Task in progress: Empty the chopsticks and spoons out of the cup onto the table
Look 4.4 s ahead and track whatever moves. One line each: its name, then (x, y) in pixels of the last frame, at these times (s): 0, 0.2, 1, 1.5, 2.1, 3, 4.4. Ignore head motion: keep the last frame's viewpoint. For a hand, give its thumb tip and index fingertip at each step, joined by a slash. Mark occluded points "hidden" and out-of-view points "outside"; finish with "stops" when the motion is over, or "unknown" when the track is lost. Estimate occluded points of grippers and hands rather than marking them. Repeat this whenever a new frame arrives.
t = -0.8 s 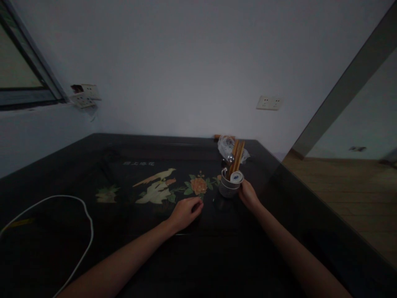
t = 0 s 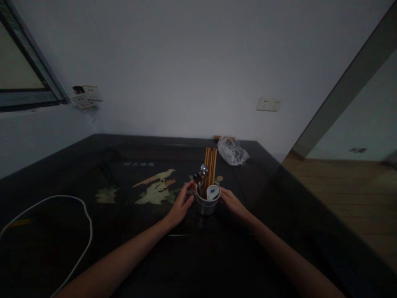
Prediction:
left hand: (193, 195)/(194, 183) (192, 192)/(195, 183) (207, 185)/(209, 182) (208, 183)/(205, 184) (209, 179)/(203, 183) (214, 183)/(211, 181) (209, 180)/(208, 172)
right hand: (214, 190)/(210, 196) (220, 187)/(211, 189) (204, 214)/(206, 189) stops

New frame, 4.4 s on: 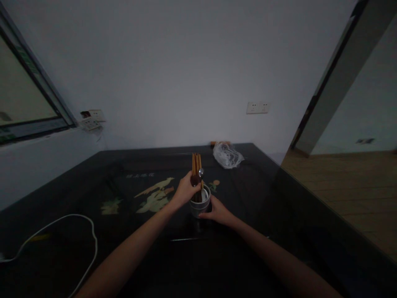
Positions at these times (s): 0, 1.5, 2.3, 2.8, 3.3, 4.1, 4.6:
bunch of wooden chopsticks and metal spoons: (197, 175) (194, 176) (150, 150) (146, 184) (144, 198) (145, 201) (148, 200)
left hand: (201, 184)/(200, 177) (197, 180)/(198, 178) (154, 146)/(153, 146) (150, 189)/(149, 186) (151, 195)/(150, 191) (154, 198)/(151, 191) (150, 204)/(153, 196)

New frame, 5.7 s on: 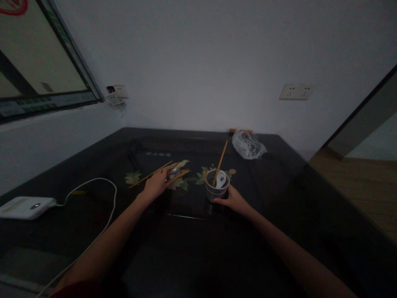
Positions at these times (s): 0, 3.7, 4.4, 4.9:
left hand: (173, 179)/(170, 174) (167, 182)/(167, 184) (172, 182)/(170, 177) (181, 186)/(182, 171)

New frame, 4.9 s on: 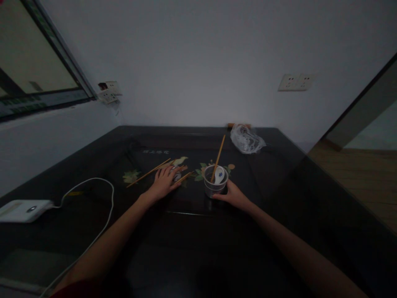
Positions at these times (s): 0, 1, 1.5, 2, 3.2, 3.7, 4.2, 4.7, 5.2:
left hand: (180, 183)/(180, 168) (173, 181)/(168, 165) (171, 175)/(169, 169) (171, 180)/(168, 181) (171, 182)/(167, 182) unknown

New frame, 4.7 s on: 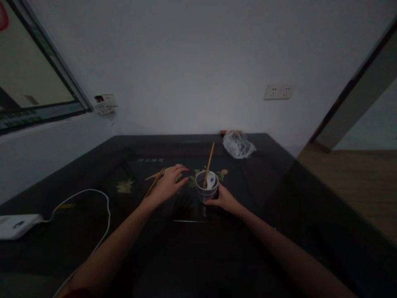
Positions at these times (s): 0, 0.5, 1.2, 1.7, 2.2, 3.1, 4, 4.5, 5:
single wooden chopstick: (208, 165) (208, 165) (211, 166) (207, 171) (147, 137) hidden (150, 179) (151, 177) (152, 176)
white ceramic spoon: (211, 180) (211, 180) (210, 180) (208, 181) (178, 161) hidden (148, 183) stops
left hand: (187, 178)/(189, 171) (212, 175)/(211, 170) (213, 180)/(210, 177) (210, 179)/(208, 179) (172, 148)/(171, 148) unknown

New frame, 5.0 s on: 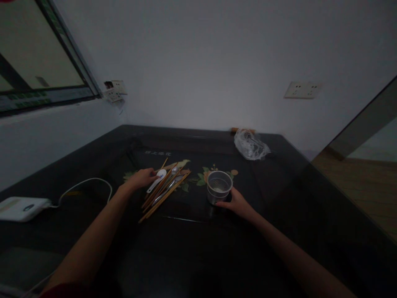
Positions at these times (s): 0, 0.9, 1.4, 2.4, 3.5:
metal cup: (219, 188) (219, 187) (209, 180) (138, 171) (136, 171)
left hand: (158, 177)/(155, 178) (220, 206)/(214, 181) (211, 195)/(205, 175) (145, 179)/(136, 170) (139, 176)/(120, 164)
right hand: (215, 204)/(218, 184) (216, 206)/(218, 182) (218, 210)/(219, 179) (218, 203)/(214, 196) (231, 192)/(228, 190)

